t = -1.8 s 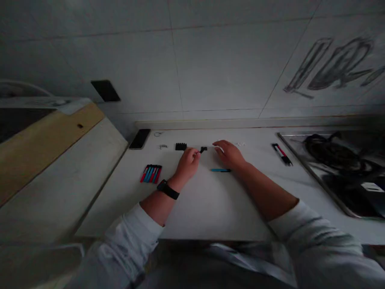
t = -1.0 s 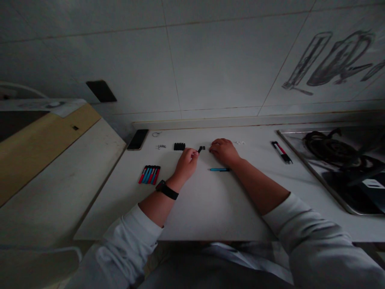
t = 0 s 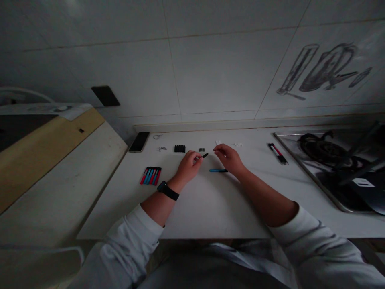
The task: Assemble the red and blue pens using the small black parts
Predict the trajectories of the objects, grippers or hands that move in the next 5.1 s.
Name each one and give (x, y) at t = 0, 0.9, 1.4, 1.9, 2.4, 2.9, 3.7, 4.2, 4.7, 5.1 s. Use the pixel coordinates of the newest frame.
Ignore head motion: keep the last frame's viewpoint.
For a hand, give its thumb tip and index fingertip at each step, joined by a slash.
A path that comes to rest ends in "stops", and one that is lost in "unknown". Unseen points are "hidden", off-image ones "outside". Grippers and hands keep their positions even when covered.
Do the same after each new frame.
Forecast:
thin white ink refill: hidden hidden hidden hidden hidden (219, 150) (213, 154) (211, 157) stops
right hand: (216, 151)/(214, 152) (211, 155)/(211, 155) (210, 159)/(207, 158) (227, 150)/(223, 148) (227, 153)/(223, 154) (220, 161)/(219, 161) (217, 154)/(215, 155) (215, 157)/(212, 158) (213, 160)/(209, 158) (216, 160)/(208, 155)

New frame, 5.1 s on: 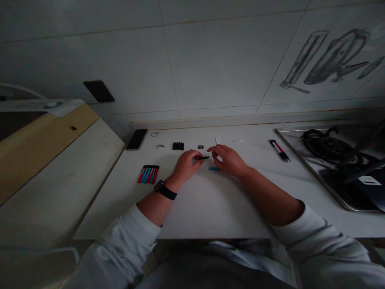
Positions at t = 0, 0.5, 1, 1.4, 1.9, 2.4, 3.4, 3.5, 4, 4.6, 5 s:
blue pen barrel: (215, 169) (215, 169) (215, 169) (215, 168) (220, 149) (220, 149) (214, 156) stops
black pen grip section: (204, 158) (203, 157) (203, 155) (199, 150) (198, 151) (198, 151) (203, 156) stops
thin white ink refill: (212, 156) (212, 155) (212, 152) (208, 143) (206, 150) (207, 150) hidden hidden hidden hidden hidden
left hand: (203, 161)/(202, 159) (202, 160)/(201, 158) (201, 158)/(201, 157) (196, 153)/(196, 153) (195, 154)/(196, 152) (195, 155)/(195, 153) (200, 156)/(200, 158) (200, 155)/(200, 159) (200, 154)/(198, 164) (200, 156)/(200, 153) (200, 157)/(199, 155)
right hand: (216, 158)/(207, 152) (214, 156)/(207, 153) (220, 153)/(214, 142) (216, 169)/(215, 166) (218, 152)/(216, 151) (218, 150)/(217, 149) (213, 157)/(211, 156) stops

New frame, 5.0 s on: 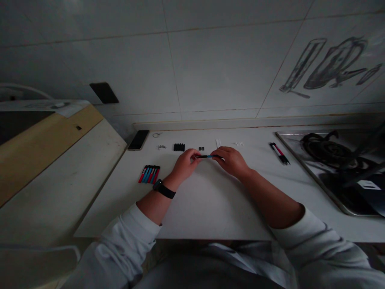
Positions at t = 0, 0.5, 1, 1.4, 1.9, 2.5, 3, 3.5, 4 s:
blue pen barrel: (214, 157) (214, 157) (214, 157) (214, 157) (215, 159) (215, 159) (215, 151) (227, 148) (229, 146)
black pen grip section: (203, 157) (203, 157) (203, 157) (204, 158) (204, 159) (205, 158) (208, 158) (225, 160) (226, 158)
left hand: (201, 158)/(200, 156) (200, 159)/(200, 157) (199, 154)/(199, 163) (200, 156)/(201, 159) (201, 158)/(201, 162) (200, 158)/(202, 161) (206, 162)/(206, 165) stops
right hand: (214, 157)/(211, 157) (214, 157)/(211, 157) (213, 157)/(210, 157) (213, 158)/(210, 157) (214, 159)/(209, 159) (214, 159)/(210, 159) (220, 147)/(219, 145) (227, 140)/(229, 137) (230, 139)/(233, 135)

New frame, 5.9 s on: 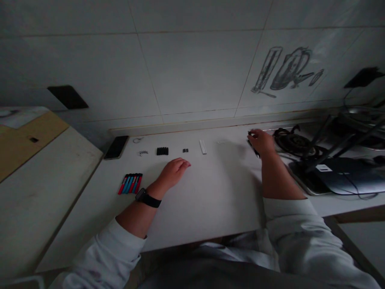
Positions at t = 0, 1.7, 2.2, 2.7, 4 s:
blue pen barrel: (250, 137) (249, 144) stops
left hand: (187, 162)/(190, 167) (189, 165)/(191, 169) (189, 165)/(191, 170) (189, 166)/(191, 170) (164, 160)/(164, 161)
right hand: (249, 136)/(250, 133) (252, 148)/(258, 147) (252, 149)/(257, 147) (254, 141)/(257, 141) (194, 169)/(195, 171)

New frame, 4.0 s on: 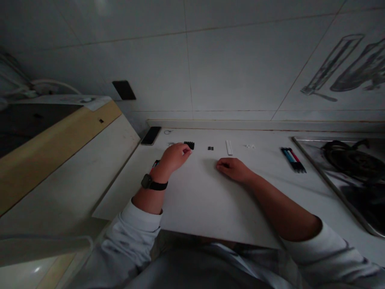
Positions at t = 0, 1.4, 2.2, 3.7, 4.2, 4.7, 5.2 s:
red pen barrel: hidden (205, 164) (212, 160) (206, 159) (206, 160) (207, 159) (208, 162)
left hand: (190, 153)/(190, 154) (206, 167)/(206, 166) (212, 162)/(211, 160) (206, 162)/(206, 161) (206, 162)/(207, 161) (208, 162)/(209, 161) (210, 164)/(211, 163)
right hand: (218, 168)/(218, 170) (216, 170)/(215, 168) (216, 169)/(214, 168) (256, 149)/(257, 148) (264, 144)/(264, 144) (227, 153)/(226, 154) (219, 162)/(217, 162)

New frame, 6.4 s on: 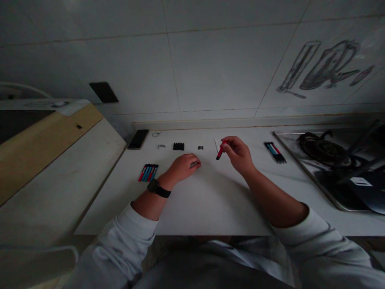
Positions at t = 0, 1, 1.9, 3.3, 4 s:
red pen barrel: (221, 151) (220, 170) stops
black pen grip section: hidden hidden hidden (195, 143) (212, 154)
left hand: (200, 166)/(200, 165) (188, 155)/(189, 154) (160, 153)/(161, 149) (180, 150)/(181, 150) (199, 154)/(197, 153)
right hand: (222, 145)/(222, 142) (215, 164)/(215, 164) (207, 155)/(204, 155) (197, 145)/(193, 143) (213, 155)/(210, 153)

